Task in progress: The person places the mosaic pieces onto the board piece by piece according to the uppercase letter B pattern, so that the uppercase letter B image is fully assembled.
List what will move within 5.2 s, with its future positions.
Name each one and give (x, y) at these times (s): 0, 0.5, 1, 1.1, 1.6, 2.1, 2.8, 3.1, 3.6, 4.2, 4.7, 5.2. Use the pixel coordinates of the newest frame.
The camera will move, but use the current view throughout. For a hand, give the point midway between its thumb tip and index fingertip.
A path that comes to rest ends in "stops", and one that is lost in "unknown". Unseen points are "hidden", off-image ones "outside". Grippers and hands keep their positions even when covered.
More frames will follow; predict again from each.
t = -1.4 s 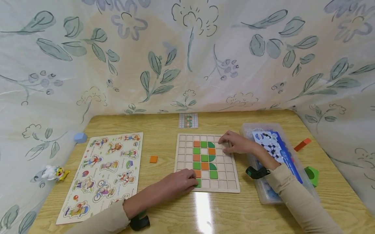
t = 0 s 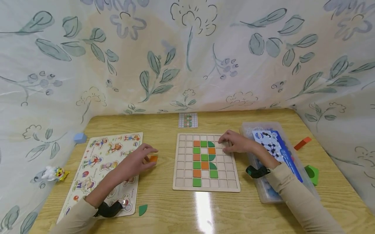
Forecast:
orange square tile: (154, 159) (153, 159) (154, 159) (154, 159) (154, 159) (158, 163) (161, 165) (161, 165) (162, 166) (187, 171) (204, 181) (207, 183)
left hand: (157, 159) (155, 158) (156, 160) (156, 160) (156, 161) (161, 166) (164, 169) (163, 168) (165, 169) (192, 174) (209, 185) (211, 187)

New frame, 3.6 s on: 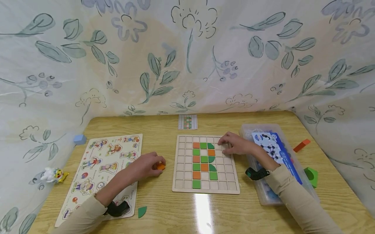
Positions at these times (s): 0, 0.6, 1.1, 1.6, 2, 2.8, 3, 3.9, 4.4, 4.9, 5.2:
orange square tile: (161, 167) (187, 172) (204, 183) stops
left hand: (164, 170) (191, 176) (208, 186) (211, 188) (210, 187) (208, 190) (208, 190) (191, 190) (154, 205) (150, 212) (147, 213)

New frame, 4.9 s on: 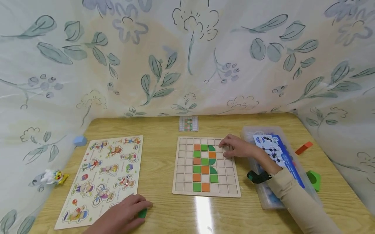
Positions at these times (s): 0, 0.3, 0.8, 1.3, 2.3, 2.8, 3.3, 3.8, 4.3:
dark green quarter-circle tile: (142, 213) (143, 214) (143, 215) (147, 213) (161, 207) (186, 195) (211, 189) (215, 188) (214, 188)
left hand: (150, 215) (148, 216) (149, 216) (151, 216) (164, 210) (189, 196) (213, 191) (218, 190) (217, 190)

